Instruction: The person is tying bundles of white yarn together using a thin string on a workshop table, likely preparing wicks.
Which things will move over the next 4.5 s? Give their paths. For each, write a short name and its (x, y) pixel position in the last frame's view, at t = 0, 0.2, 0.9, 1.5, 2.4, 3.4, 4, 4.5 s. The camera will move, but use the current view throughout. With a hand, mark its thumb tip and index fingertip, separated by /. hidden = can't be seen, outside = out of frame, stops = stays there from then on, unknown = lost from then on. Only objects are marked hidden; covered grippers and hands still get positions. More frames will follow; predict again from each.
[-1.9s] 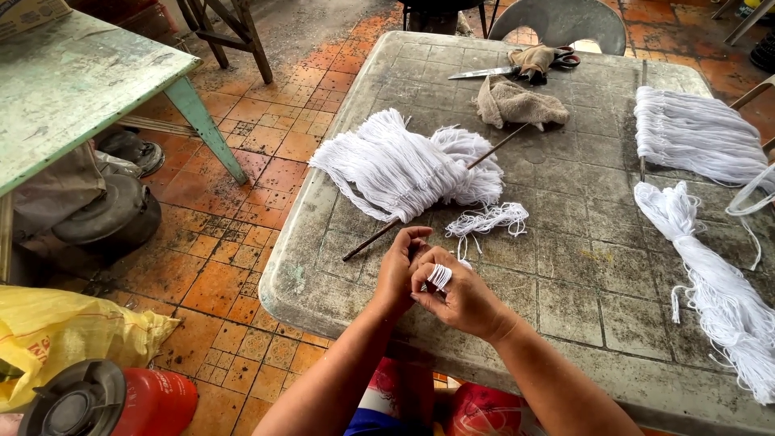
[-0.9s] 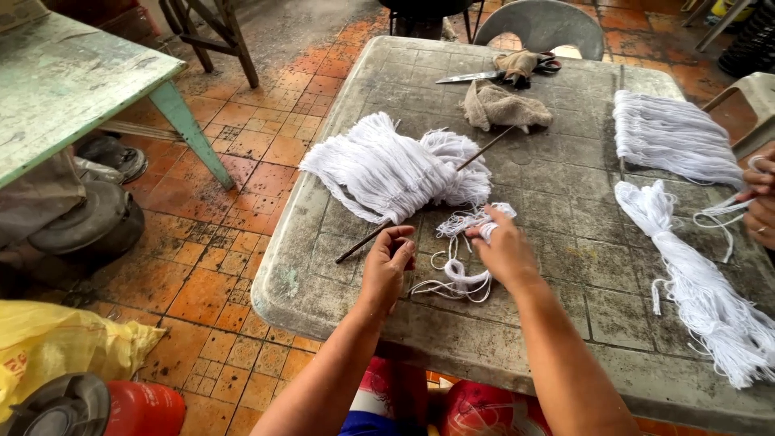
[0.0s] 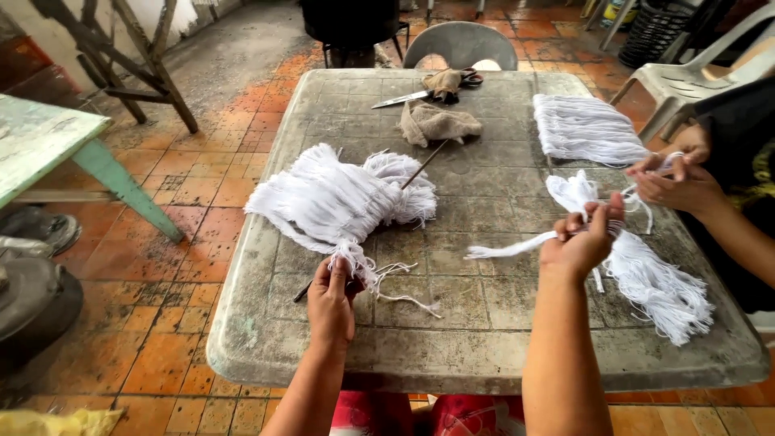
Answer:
looped bunch of white wick strings: (533, 243) (506, 213) (444, 245) (429, 253) (449, 235) (423, 257) (433, 256) (448, 229)
small tangle of loose white strings: (356, 263) (384, 266) (415, 270) (403, 285) (404, 268) (396, 272) (381, 279) (405, 265)
left hand: (339, 260)/(348, 261) (373, 271)/(379, 254) (392, 282)/(394, 277) (387, 282)/(383, 263) (373, 273)/(375, 258) (386, 265)/(379, 271) (374, 263)/(372, 268) (125, 279)/(129, 290)
right hand: (605, 203)/(617, 194) (478, 215)/(484, 191) (415, 262)/(411, 256) (406, 272)/(400, 269) (418, 239)/(417, 236) (405, 279)/(405, 275) (407, 272)/(407, 272) (428, 243)/(430, 238)

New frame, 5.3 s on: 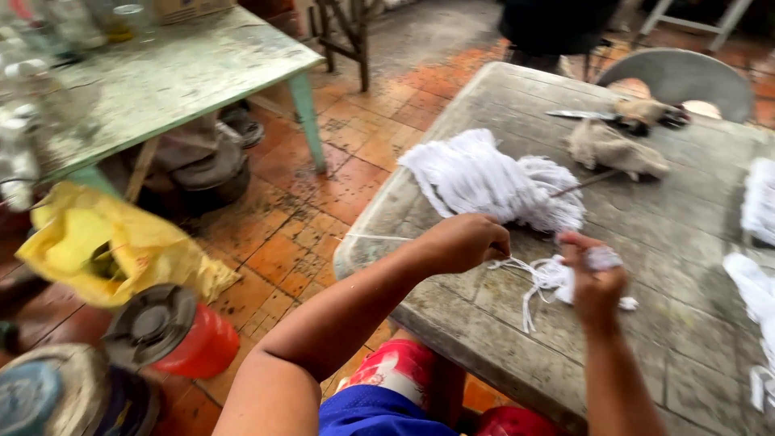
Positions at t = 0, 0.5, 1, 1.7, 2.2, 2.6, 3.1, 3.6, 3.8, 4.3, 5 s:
looped bunch of white wick strings: (602, 259) (547, 266) (548, 293) (545, 291) (550, 286) (603, 252) (553, 267) (545, 284) (525, 304) (551, 262) (550, 269)
small tangle of loose white strings: (549, 275) (538, 285) (538, 267) (538, 267) (538, 267) (538, 267) (538, 267) (538, 267) (538, 267) (538, 267) (527, 260)
left hand: (506, 256)/(503, 257) (450, 243)/(444, 245) (400, 262)/(399, 262) (397, 265)/(389, 265) (396, 260)/(387, 254) (399, 266)/(384, 252) (525, 269)/(529, 254) (514, 280)/(518, 279) (514, 267)/(516, 269) (508, 268)/(505, 266) (511, 260)/(508, 256)
right hand: (565, 247)/(562, 238) (529, 262)/(525, 269) (535, 256)/(540, 268) (533, 254)/(536, 266) (561, 249)/(558, 267) (564, 244)/(566, 241) (513, 260)/(513, 258) (509, 268)/(508, 282) (508, 264)/(506, 265) (516, 257)/(513, 259) (548, 263)/(542, 275)

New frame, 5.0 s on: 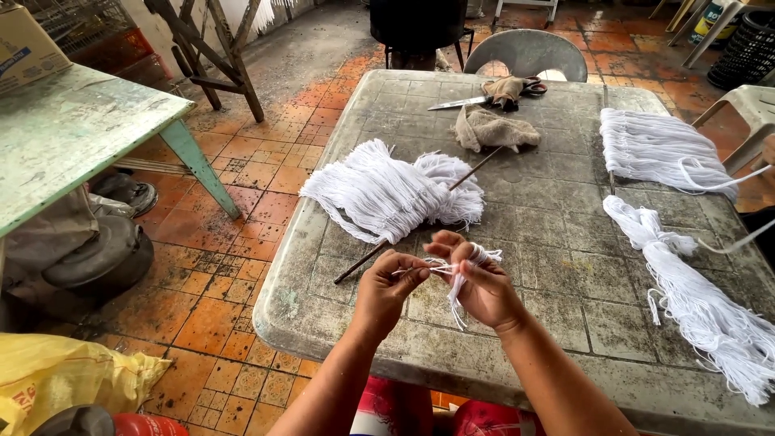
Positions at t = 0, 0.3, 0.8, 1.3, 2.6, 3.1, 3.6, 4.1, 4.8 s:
looped bunch of white wick strings: (465, 269) (477, 270) (507, 243) (472, 254) (507, 233) (507, 237) (484, 249) (486, 249) (475, 255)
small tangle of loose white strings: (443, 265) (448, 266) (469, 262) (439, 265) (470, 261) (450, 252) (433, 259) (440, 270) (433, 270)
left hand: (429, 269)/(426, 265) (428, 269)/(428, 266) (413, 267)/(411, 266) (436, 285)/(418, 273) (325, 254)/(330, 245) (431, 263)/(428, 265) (405, 256)/(407, 260) (421, 264)/(421, 259) (432, 261)/(429, 264)
right hand: (461, 264)/(460, 277) (454, 279)/(444, 277) (479, 278)/(485, 241) (440, 267)/(445, 265) (487, 242)/(481, 233) (479, 236)/(479, 229) (451, 260)/(452, 255) (459, 260)/(454, 258) (436, 270)/(446, 261)

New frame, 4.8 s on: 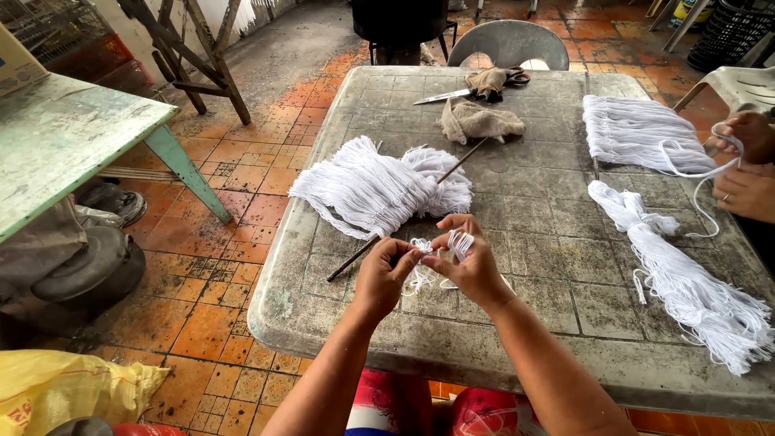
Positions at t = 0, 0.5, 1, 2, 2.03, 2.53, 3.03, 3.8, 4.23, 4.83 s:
looped bunch of white wick strings: (460, 243) (465, 240) (464, 239) (480, 258) (479, 259) (473, 259) (475, 247) (491, 226) (467, 250) (447, 256)
small tangle of loose white strings: (420, 260) (418, 263) (427, 266) (475, 227) (470, 227) (467, 225) (455, 229) (429, 242) stops
left hand: (419, 251)/(417, 255) (407, 247)/(407, 252) (412, 248)/(407, 252) (241, 243)/(240, 220) (230, 245)/(227, 221) (102, 261)/(83, 233) unknown
right hand: (424, 261)/(433, 252) (433, 252)/(433, 243) (441, 244)/(438, 246) (513, 201)/(490, 207) (511, 202)/(489, 206) (495, 206)/(473, 200) (459, 223)/(467, 211) (468, 235)/(460, 213) (454, 265)/(445, 264) (422, 282)/(416, 259)

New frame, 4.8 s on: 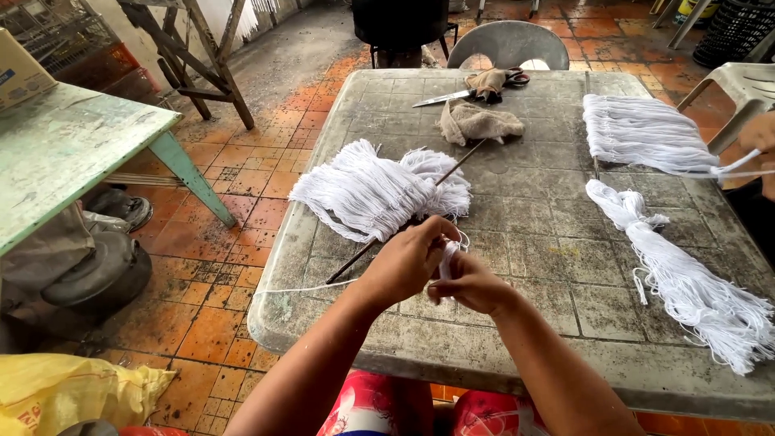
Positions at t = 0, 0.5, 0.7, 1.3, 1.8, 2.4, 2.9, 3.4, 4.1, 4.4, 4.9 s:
looped bunch of white wick strings: (448, 259) (477, 280) (482, 282) (479, 282) (470, 286) (473, 268) (444, 263) (456, 254) (456, 248) (455, 258) (466, 249)
small tangle of loose white strings: (460, 242) (460, 242) (460, 242) (460, 242) (460, 242) (460, 242) (460, 242) (460, 242) (460, 242) (446, 243) (428, 245)
left hand: (439, 247)/(454, 236) (347, 297)/(355, 294) (329, 289)/(332, 288) (349, 287)/(342, 290) (308, 303)/(303, 306) (318, 308)/(305, 294) (405, 243)/(420, 233) (427, 256)/(433, 250) (293, 256)/(294, 243) (441, 244)/(448, 233) (425, 245)/(424, 249)
right hand: (424, 286)/(417, 263) (456, 246)/(462, 255) (457, 240)/(466, 250) (465, 229)/(469, 241) (441, 251)/(449, 261) (465, 236)/(463, 238) (414, 262)/(415, 263) (428, 251)/(426, 250) (427, 249)/(430, 249) (431, 247)/(432, 250) (435, 242)/(433, 241)

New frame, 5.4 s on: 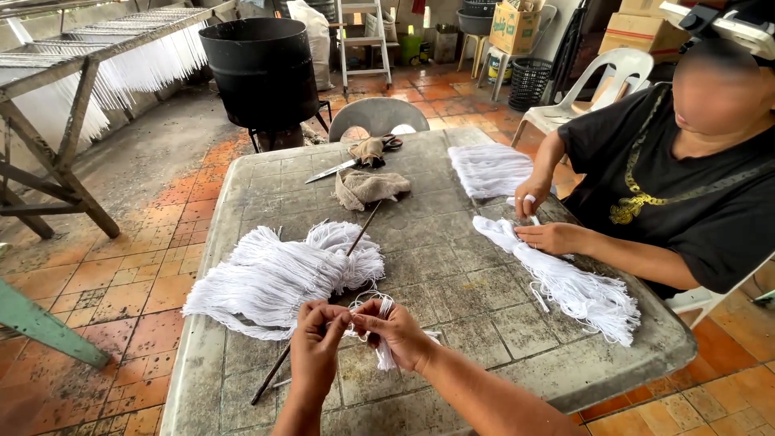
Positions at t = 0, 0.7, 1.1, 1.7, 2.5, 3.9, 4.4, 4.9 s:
looped bunch of white wick strings: (384, 327) (389, 308) (394, 312) (383, 322) (454, 296) (395, 303) (400, 291) (436, 270)
small tangle of loose white strings: (361, 317) (359, 320) (361, 317) (361, 324) (371, 314) (365, 323) (365, 315) (367, 337)
left hand: (351, 316)/(351, 319) (355, 320)/(354, 325) (353, 320)/(353, 325) (355, 318)/(355, 319) (352, 327)/(352, 330) (365, 324)/(360, 320) (88, 391)/(99, 400) unknown
right hand: (356, 320)/(361, 320) (358, 317)/(361, 318) (359, 317)/(362, 317) (368, 326)/(367, 332) (495, 242)/(514, 226) (363, 313)/(360, 308) (375, 304)/(375, 298) (408, 268)/(406, 266)

